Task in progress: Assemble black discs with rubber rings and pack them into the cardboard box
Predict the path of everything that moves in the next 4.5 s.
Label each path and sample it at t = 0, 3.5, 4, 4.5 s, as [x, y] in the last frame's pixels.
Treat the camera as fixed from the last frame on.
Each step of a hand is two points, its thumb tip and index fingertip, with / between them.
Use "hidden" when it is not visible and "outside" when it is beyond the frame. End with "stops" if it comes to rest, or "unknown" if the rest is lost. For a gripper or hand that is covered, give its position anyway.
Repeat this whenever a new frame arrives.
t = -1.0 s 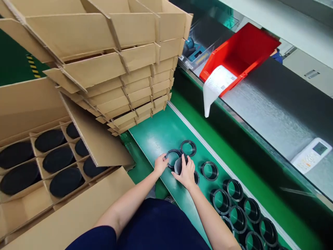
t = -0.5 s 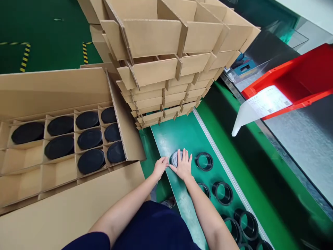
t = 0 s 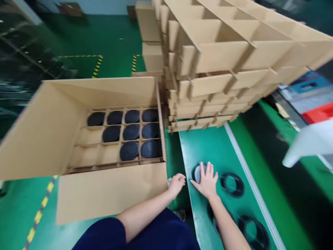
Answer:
left hand: [183, 177]/[184, 179] [119, 129]/[121, 127] unknown

